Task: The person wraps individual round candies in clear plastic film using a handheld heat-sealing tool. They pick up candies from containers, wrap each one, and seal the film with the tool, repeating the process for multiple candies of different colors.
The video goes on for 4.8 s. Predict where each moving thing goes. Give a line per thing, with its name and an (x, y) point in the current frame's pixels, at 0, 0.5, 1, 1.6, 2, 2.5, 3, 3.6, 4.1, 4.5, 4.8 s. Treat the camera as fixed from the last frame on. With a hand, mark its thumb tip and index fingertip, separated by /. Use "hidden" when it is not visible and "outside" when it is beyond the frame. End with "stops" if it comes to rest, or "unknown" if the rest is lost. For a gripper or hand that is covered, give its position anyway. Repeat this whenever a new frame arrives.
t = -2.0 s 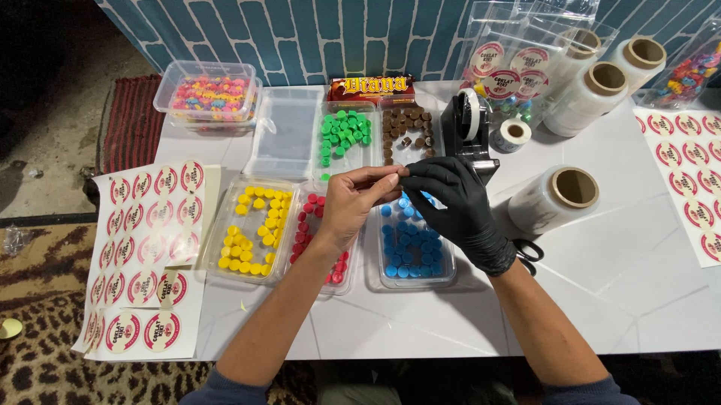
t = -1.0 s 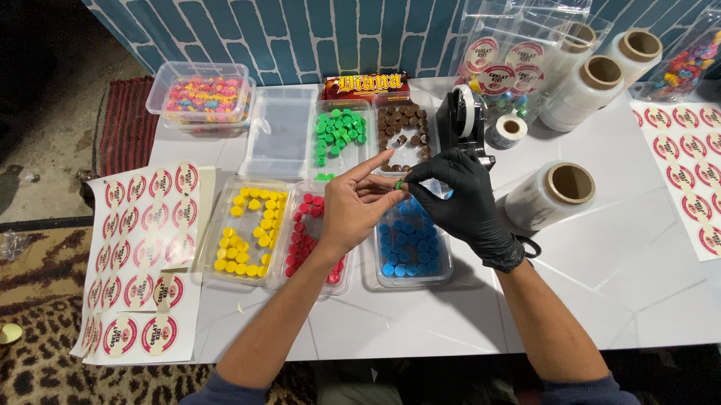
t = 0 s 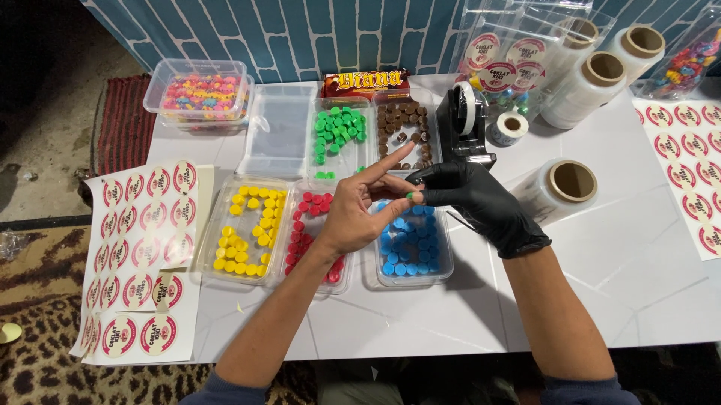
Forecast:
green round candy in clear film: (410, 196) (411, 195) (408, 190) (398, 178) (400, 179) (399, 179) (398, 176) (391, 170) (394, 170) stops
left hand: (417, 202)/(412, 145) (416, 202)/(407, 142) (410, 195)/(406, 146) (398, 181)/(397, 164) (401, 177)/(396, 162) (400, 183)/(397, 165) (397, 181)/(395, 164) (388, 172)/(385, 158) (389, 172)/(387, 154) (401, 174)/(396, 157) (394, 174)/(392, 159)
right hand: (410, 200)/(409, 181) (414, 198)/(412, 178) (406, 195)/(408, 177) (402, 179)/(402, 173) (406, 180)/(413, 144) (406, 176)/(403, 177) (408, 179)/(397, 179) (404, 190)/(392, 181) (413, 176)/(413, 145) (402, 174)/(404, 164) (415, 162)/(413, 160)

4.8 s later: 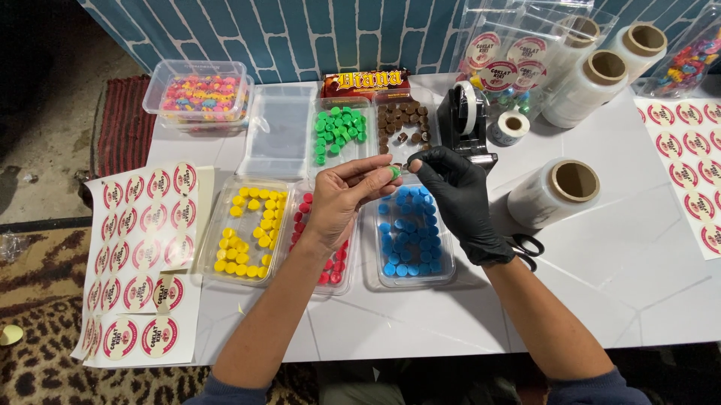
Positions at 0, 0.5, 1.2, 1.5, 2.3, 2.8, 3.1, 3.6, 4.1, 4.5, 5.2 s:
right hand: (412, 161)/(410, 158) (408, 175)/(409, 168) (410, 172)/(413, 171) (408, 176)/(412, 175) (412, 182)/(407, 181) (397, 178)/(400, 166) (402, 169)/(404, 166) (403, 173)/(405, 174) (404, 177)/(404, 167) (408, 172)/(406, 175) (397, 173)/(400, 171)

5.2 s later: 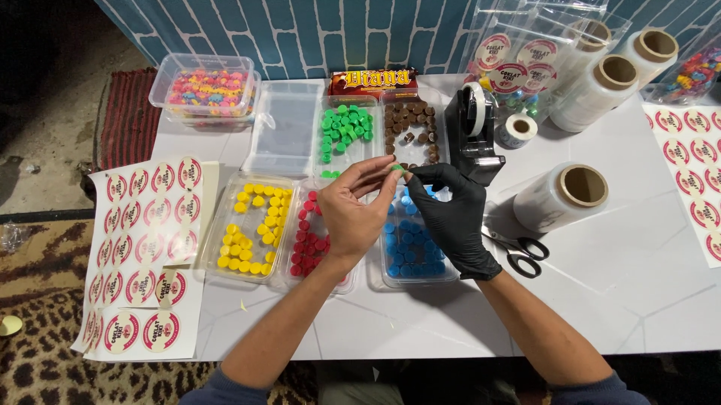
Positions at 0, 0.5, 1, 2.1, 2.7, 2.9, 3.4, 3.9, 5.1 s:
left hand: (401, 173)/(391, 156) (396, 182)/(395, 154) (396, 174)/(389, 151) (402, 175)/(386, 152) (397, 177)/(383, 141) (398, 176)/(372, 134) (414, 187)/(380, 133) (398, 183)/(395, 148) (409, 187)/(381, 136)
right hand: (404, 173)/(408, 172) (400, 175)/(403, 175) (414, 168)/(408, 165) (401, 177)/(406, 171) (395, 175)/(404, 164) (400, 170)/(406, 161) (409, 178)/(406, 175) (418, 170)/(411, 167) (408, 173)/(403, 169)

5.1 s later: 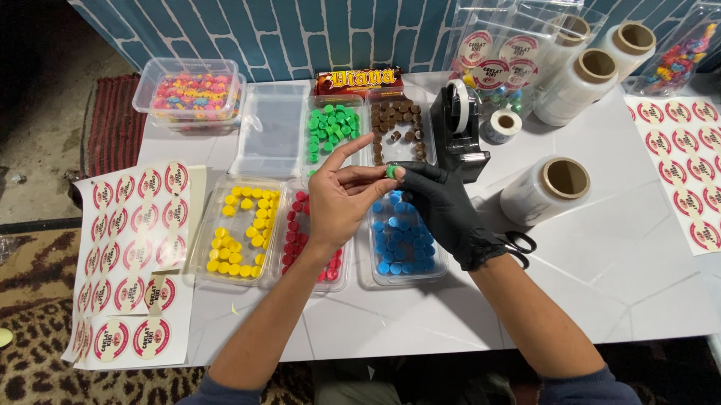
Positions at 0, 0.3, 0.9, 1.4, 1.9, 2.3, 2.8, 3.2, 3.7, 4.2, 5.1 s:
left hand: (396, 183)/(367, 133) (396, 180)/(376, 139) (391, 170)/(387, 157) (389, 169)/(388, 158) (381, 165)/(381, 153) (390, 172)/(391, 160) (387, 170)/(388, 159) (383, 167)/(385, 159) (382, 172)/(385, 166) (389, 176)/(391, 168) (393, 178)/(390, 158)
right hand: (395, 169)/(391, 165) (395, 171)/(393, 165) (393, 169)/(391, 159) (389, 170)/(393, 156) (392, 168)/(393, 151) (390, 167)/(394, 156) (389, 171)/(395, 161) (390, 170)/(394, 164) (389, 188)/(393, 163) (388, 180)/(394, 171) (398, 164)/(400, 161)

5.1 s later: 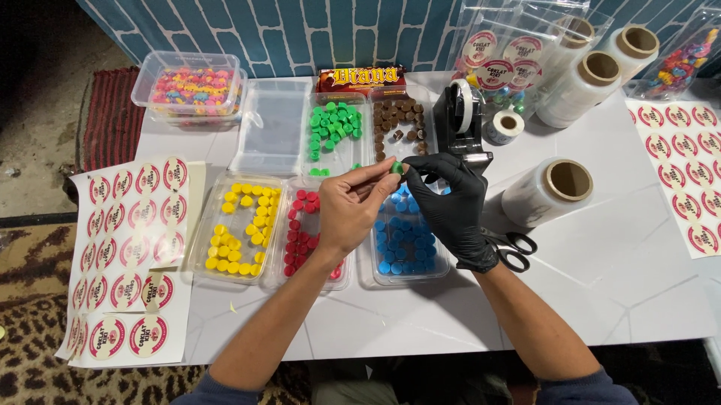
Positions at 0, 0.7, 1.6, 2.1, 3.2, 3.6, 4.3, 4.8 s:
left hand: (397, 178)/(394, 157) (399, 178)/(389, 159) (398, 180)/(389, 163) (389, 175)/(384, 165) (385, 167)/(383, 166) (391, 164)/(396, 165) (389, 166)/(380, 157) (396, 170)/(387, 162)
right hand: (401, 164)/(404, 161) (397, 169)/(399, 167) (399, 174)/(394, 167) (395, 179)/(390, 174) (390, 184)/(391, 173) (410, 176)/(403, 183) (390, 180)/(390, 163) (393, 172)/(395, 167)

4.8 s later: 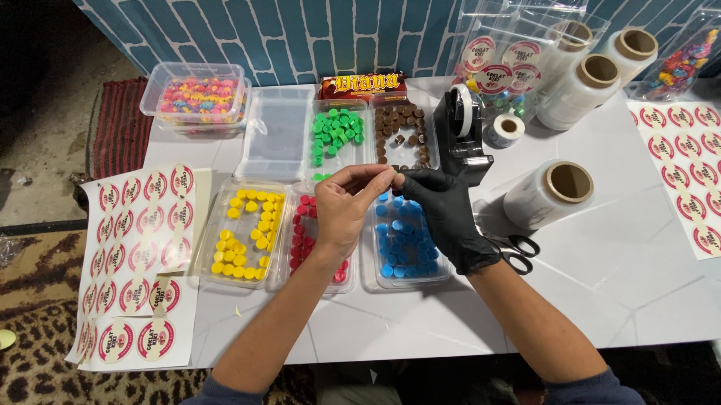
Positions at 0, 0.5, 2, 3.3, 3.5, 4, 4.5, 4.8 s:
strip of clear tape: hidden hidden hidden hidden hidden (480, 129) (475, 152) (479, 156)
left hand: (395, 173)/(387, 165) (403, 188)/(399, 174) (409, 181)/(403, 168) (395, 175)/(390, 152) stops
right hand: (392, 176)/(394, 171) (401, 182)/(401, 180) (423, 169)/(424, 165) (480, 147)/(487, 127) (469, 146)/(478, 128) (481, 142)/(479, 121) (478, 159)/(482, 144) (486, 159)/(497, 147)

